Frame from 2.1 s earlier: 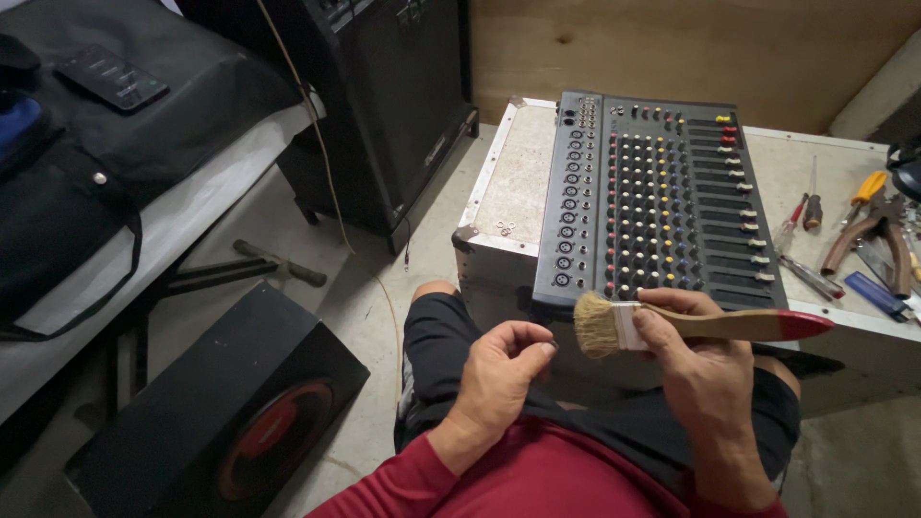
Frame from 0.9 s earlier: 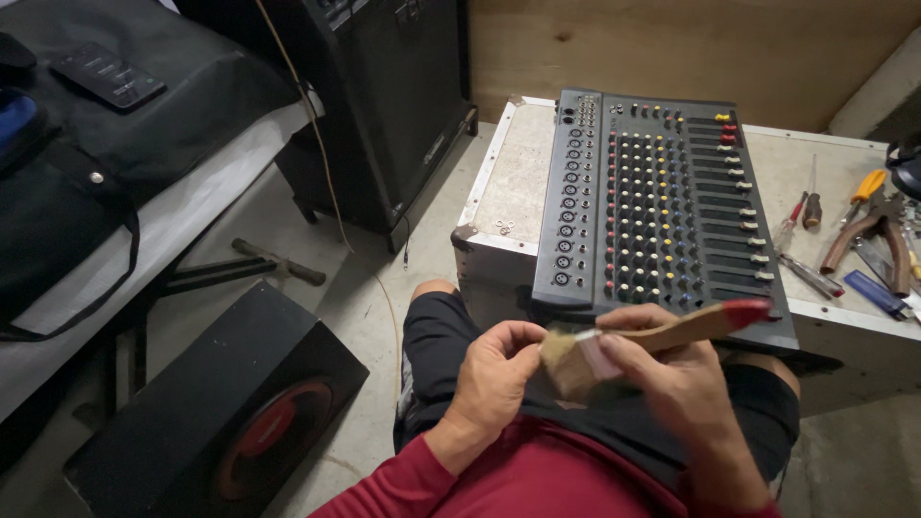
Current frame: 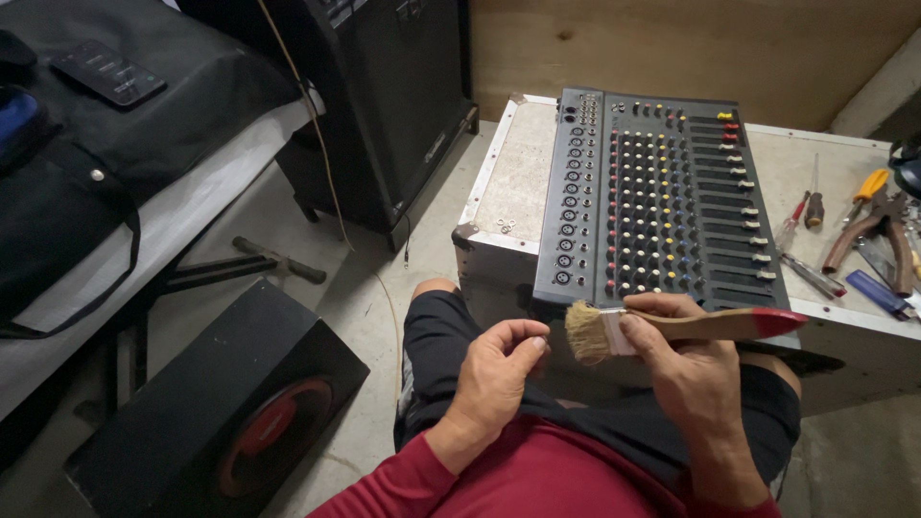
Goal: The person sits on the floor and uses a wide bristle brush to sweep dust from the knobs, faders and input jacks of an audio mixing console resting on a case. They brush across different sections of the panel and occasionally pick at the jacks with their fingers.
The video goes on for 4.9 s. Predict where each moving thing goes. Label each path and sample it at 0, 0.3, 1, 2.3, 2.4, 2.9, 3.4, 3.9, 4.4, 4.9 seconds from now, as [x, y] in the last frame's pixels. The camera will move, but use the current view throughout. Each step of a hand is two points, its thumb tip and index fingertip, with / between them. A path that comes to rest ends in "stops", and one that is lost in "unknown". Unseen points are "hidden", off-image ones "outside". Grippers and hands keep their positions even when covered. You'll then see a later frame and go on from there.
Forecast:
wide bristle brush with red-tipped wooden handle: [676, 329] [668, 333] [663, 334] [673, 332] [675, 332] [673, 336] [683, 330] [679, 350] [668, 367] [662, 363]
left hand: [540, 340]/[546, 333] [540, 342]/[547, 331] [539, 338]/[546, 331] [552, 330]/[563, 328] [556, 331]/[567, 329] [554, 332]/[559, 329] [545, 323]/[553, 322] [552, 332]/[562, 327] [552, 343]/[559, 337] [551, 344]/[558, 339]
right hand: [629, 321]/[629, 303] [624, 331]/[620, 314] [623, 331]/[617, 317] [639, 324]/[630, 308] [637, 323]/[629, 306] [632, 330]/[626, 312] [635, 320]/[638, 302] [629, 339]/[633, 322] [611, 355]/[614, 339] [619, 349]/[623, 335]

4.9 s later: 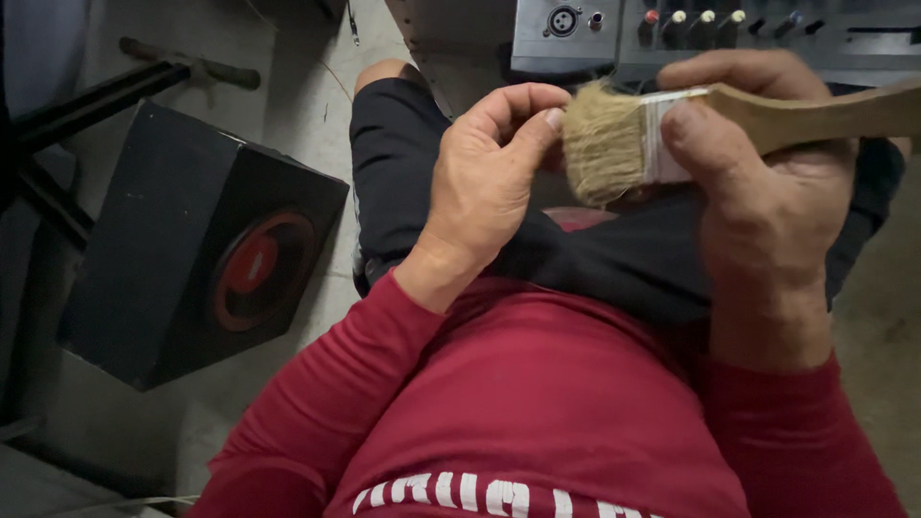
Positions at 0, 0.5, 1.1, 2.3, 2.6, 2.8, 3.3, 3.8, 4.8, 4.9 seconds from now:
wide bristle brush with red-tipped wooden handle: [755, 127] [772, 111] [828, 115] [765, 181] [768, 71] outside outside outside outside outside
small metal ring nut: [563, 111] [566, 120] [583, 82] [598, 85] [584, 23] [553, 4] outside outside outside outside
left hand: [553, 114]/[565, 103] [558, 122]/[568, 104] [562, 94]/[570, 81] [581, 119]/[591, 114] [580, 76]/[582, 55] [552, 51]/[551, 39] [505, 1]/outside outside outside outside
right hand: [675, 111]/[686, 81] [697, 93]/[716, 67] [722, 86]/[740, 51] [709, 161]/[720, 137] [696, 52]/[730, 7] outside outside outside outside outside

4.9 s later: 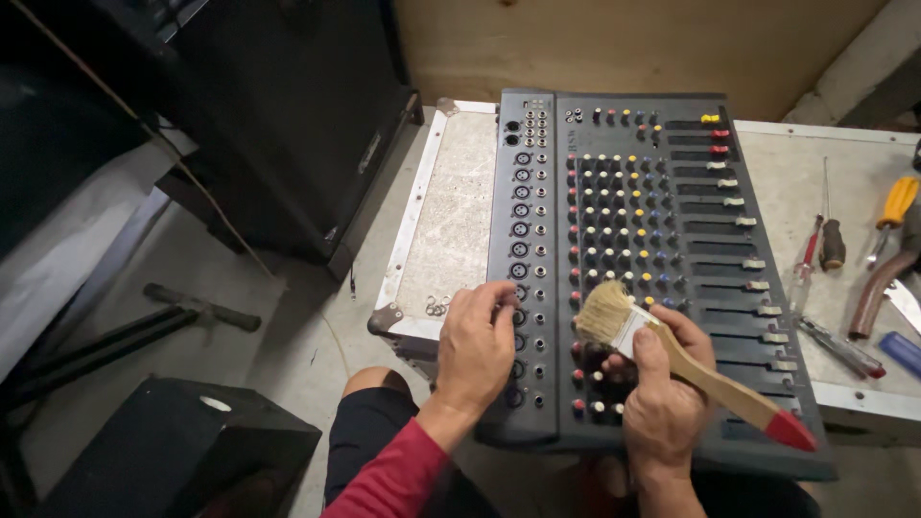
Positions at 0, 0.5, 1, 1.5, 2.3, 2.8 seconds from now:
wide bristle brush with red-tipped wooden handle: [686, 367] [684, 354] [678, 302] stops
left hand: [508, 308]/[510, 288] [514, 295]/[523, 265] [517, 301]/[516, 255] [514, 299]/[511, 258] [520, 300]/[506, 253] [524, 302]/[508, 248]
right hand: [647, 331]/[657, 311] [642, 322]/[648, 300] [645, 276]/[648, 257] [638, 277]/[639, 258] stops

